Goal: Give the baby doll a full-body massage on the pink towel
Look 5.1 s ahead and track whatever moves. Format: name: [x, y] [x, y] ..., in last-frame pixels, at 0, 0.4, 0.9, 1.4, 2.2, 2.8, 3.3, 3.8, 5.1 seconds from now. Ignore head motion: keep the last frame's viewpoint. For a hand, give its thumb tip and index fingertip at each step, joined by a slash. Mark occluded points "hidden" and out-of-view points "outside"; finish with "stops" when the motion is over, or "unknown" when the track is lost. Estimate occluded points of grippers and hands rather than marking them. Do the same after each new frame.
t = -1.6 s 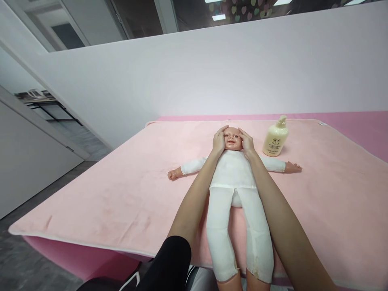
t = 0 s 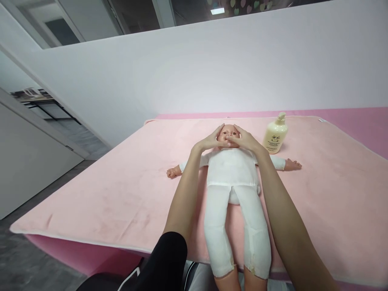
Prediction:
left hand: [229, 146]/[226, 125] [230, 149]/[227, 124] [230, 149]/[224, 124] [229, 148]/[226, 124] [227, 146]/[224, 126] [223, 143]/[226, 127] [228, 147]/[227, 131] [232, 146]/[227, 135] [233, 146]/[225, 131]
right hand: [228, 139]/[231, 126] [228, 147]/[233, 124] [227, 147]/[233, 124] [229, 145]/[233, 125] [228, 146]/[230, 125] [234, 145]/[235, 126] [229, 145]/[233, 124] [232, 145]/[234, 125] [228, 146]/[233, 126]

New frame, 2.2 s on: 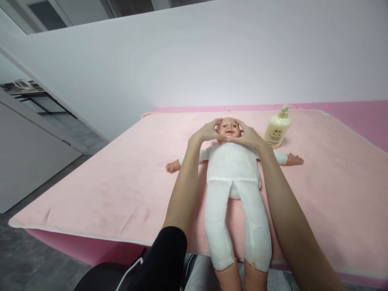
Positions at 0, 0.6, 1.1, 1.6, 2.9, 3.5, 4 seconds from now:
left hand: [228, 141]/[225, 120] [224, 137]/[227, 121] [229, 141]/[228, 125] [233, 141]/[227, 129] [234, 141]/[225, 125] [225, 139]/[229, 124] [230, 97]/[226, 90]
right hand: [229, 140]/[231, 118] [235, 139]/[236, 120] [230, 139]/[233, 118] [232, 139]/[235, 119] [229, 140]/[234, 119] [239, 139]/[237, 124] [306, 88]/[300, 75]

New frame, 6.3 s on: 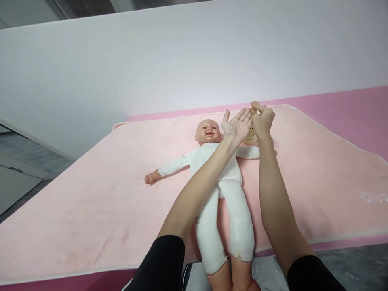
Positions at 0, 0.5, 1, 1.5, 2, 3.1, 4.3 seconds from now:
left hand: [238, 107]/[249, 105] [225, 167]/[227, 172] [225, 171]/[219, 153] [198, 161]/[201, 150] [197, 161]/[203, 152] [218, 173]/[220, 159] [200, 161]/[202, 149]
right hand: [253, 110]/[248, 101] [270, 90]/[265, 73] [242, 105]/[229, 102] [212, 177]/[206, 180] [203, 174]/[195, 165] [226, 155]/[225, 144] [213, 163]/[214, 150]

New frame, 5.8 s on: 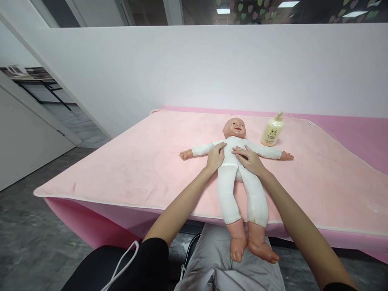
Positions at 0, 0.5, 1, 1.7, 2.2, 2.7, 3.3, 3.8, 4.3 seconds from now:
left hand: [221, 150]/[228, 144] [224, 151]/[230, 145] [242, 163]/[246, 153] [219, 152]/[226, 142] [220, 151]/[226, 143] [242, 162]/[251, 163] [233, 151]/[234, 143] [229, 149]/[228, 141] [229, 148]/[223, 141]
right hand: [236, 155]/[230, 154] [240, 151]/[241, 143] [247, 147]/[247, 143] [228, 162]/[221, 157] [229, 155]/[229, 146] [246, 147]/[246, 142] [236, 158]/[230, 158] [234, 154]/[231, 145] [243, 148]/[248, 143]

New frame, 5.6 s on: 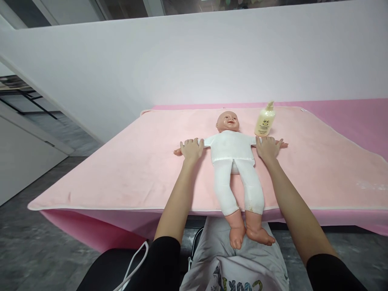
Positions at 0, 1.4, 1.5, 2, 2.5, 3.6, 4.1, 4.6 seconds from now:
left hand: [202, 140]/[199, 141] [178, 144]/[178, 141] [176, 145]/[176, 141] [173, 147]/[174, 143] [170, 149]/[171, 143] [183, 141]/[185, 147] [175, 139]/[181, 138] [209, 137]/[192, 129]
right hand: [258, 138]/[262, 140] [273, 137]/[275, 141] [276, 136]/[276, 140] [283, 143]/[284, 142] unknown

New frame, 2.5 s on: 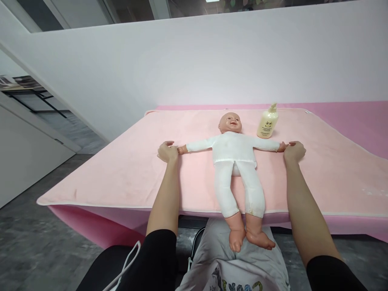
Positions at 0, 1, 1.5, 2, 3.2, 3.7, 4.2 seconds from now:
left hand: [173, 150]/[175, 143] [186, 141]/[188, 147] [178, 139]/[184, 138] [211, 138]/[195, 130] [215, 142]/[212, 127] unknown

